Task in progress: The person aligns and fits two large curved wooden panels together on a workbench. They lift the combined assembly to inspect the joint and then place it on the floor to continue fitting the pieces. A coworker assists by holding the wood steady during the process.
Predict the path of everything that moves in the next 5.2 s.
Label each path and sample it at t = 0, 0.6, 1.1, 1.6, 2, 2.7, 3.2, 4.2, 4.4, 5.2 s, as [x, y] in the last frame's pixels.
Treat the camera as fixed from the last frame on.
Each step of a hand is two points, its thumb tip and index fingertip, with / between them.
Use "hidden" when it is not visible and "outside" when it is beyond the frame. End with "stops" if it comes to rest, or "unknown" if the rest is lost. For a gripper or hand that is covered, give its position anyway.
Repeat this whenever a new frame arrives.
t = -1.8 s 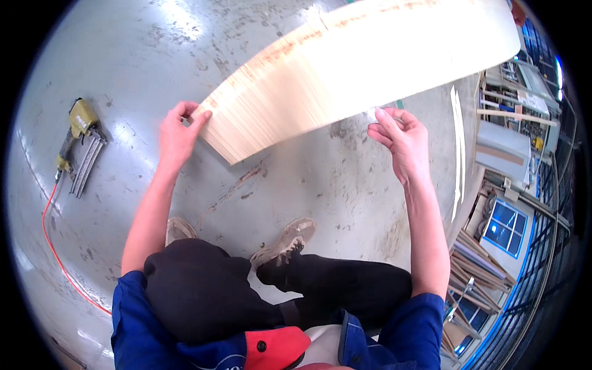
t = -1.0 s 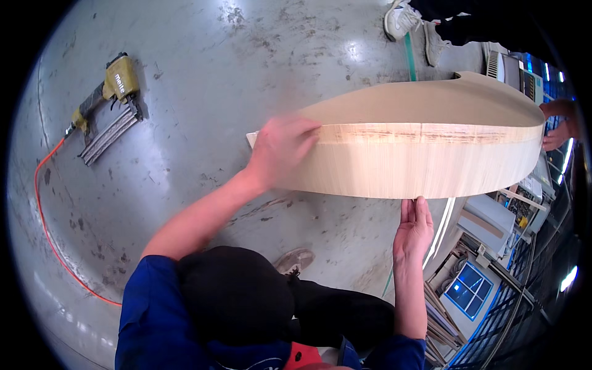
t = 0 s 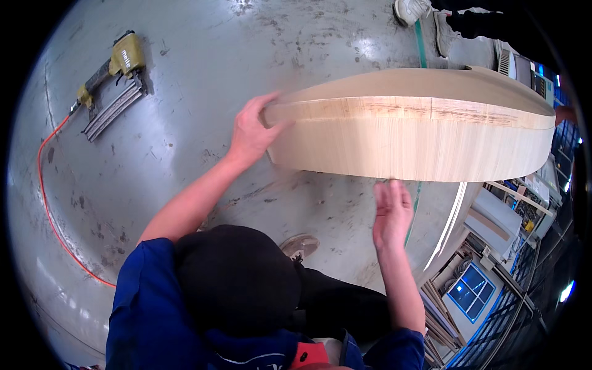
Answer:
long curved light wood veneer panel: [444, 141] [435, 129] [308, 96] [313, 82] [408, 121] [445, 139] [448, 153] [445, 150] [451, 142] [437, 86]
left hand: [289, 122]/[277, 96] [273, 127]/[261, 121] [271, 121]/[260, 115] [266, 117]/[258, 111] [275, 127]/[257, 123] [298, 111]/[293, 102] [300, 113]/[294, 86] [295, 113]/[291, 86] [299, 107]/[295, 79] [285, 96]/[281, 77]
right hand: [394, 184]/[393, 180] [342, 174]/[340, 170] [336, 163]/[332, 162] [330, 164]/[330, 161] [327, 167]/[328, 166] [331, 170]/[332, 167] [332, 176]/[333, 173] [327, 175]/[327, 173] [325, 173]/[327, 171] [340, 166]/[345, 163]

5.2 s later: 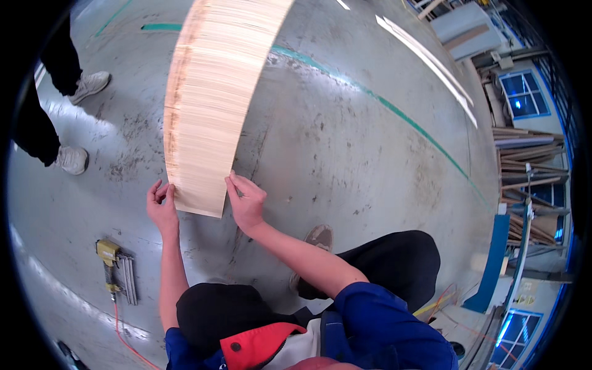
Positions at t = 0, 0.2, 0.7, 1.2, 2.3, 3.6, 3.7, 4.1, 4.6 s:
long curved light wood veneer panel: [227, 46] [220, 50] [231, 22] [231, 22] outside outside outside outside outside
left hand: [171, 187]/[161, 181] [169, 187]/[159, 181] [150, 177]/[133, 168] [173, 356]/[147, 338] outside outside outside outside outside
right hand: [229, 179]/[232, 173] [229, 179]/[230, 174] [272, 146]/[266, 148] [407, 214]/[399, 210] outside outside outside outside outside

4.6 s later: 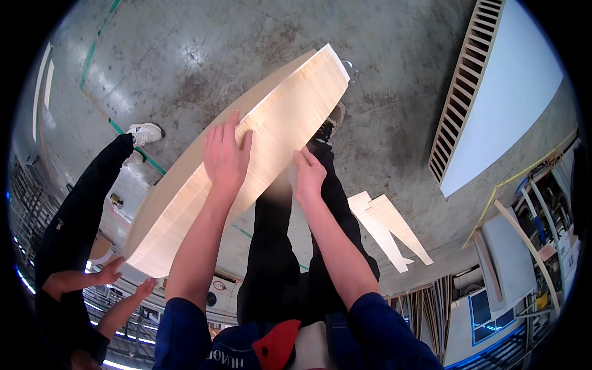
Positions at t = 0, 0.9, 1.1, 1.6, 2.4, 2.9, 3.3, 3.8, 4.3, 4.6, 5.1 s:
long curved light wood veneer panel: [252, 162] [245, 158] [244, 158] [244, 156] [209, 213] [203, 224] [200, 230] [172, 249] [204, 231] [222, 222] [227, 200]
left hand: [247, 133]/[237, 115] [250, 128]/[243, 104] [280, 93]/[277, 69] [281, 83]/[274, 65] [168, 230]/[140, 231] [164, 229]/[145, 227] [168, 226]/[158, 227] [168, 227]/[157, 226] [144, 249]/[141, 251] [141, 250]/[142, 252] [165, 219]/[155, 215]
right hand: [295, 152]/[299, 147] [297, 146]/[303, 143] [304, 130]/[310, 126] [305, 127]/[309, 122] [228, 161]/[226, 139] [179, 209]/[171, 202] [181, 207]/[178, 203] [187, 204]/[182, 201] [187, 207]/[182, 200] [181, 212]/[180, 205] [282, 142]/[305, 131]

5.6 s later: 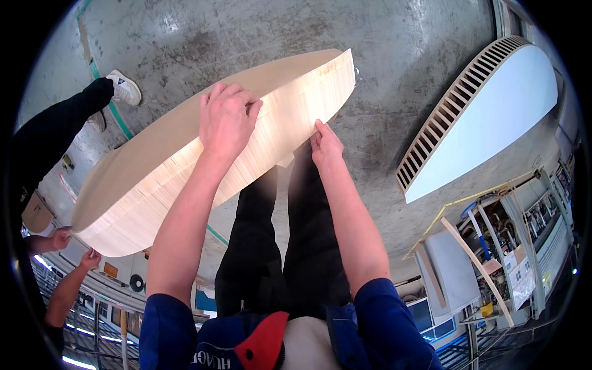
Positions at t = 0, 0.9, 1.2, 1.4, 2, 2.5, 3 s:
long curved light wood veneer panel: [231, 166] [198, 183] [179, 195] [153, 208] [119, 239] stops
left hand: [256, 103]/[252, 103] [152, 190]/[127, 178] [147, 200]/[125, 193] [153, 198]/[135, 187] [213, 279]/[200, 275] [272, 286]/[272, 289] [211, 368]/outside
right hand: [316, 122]/[321, 122] [326, 120]/[325, 121] [333, 113]/[333, 124] [333, 122]/[345, 127] [413, 162]/[413, 157] [291, 97]/[297, 87] [180, 353]/[169, 344]

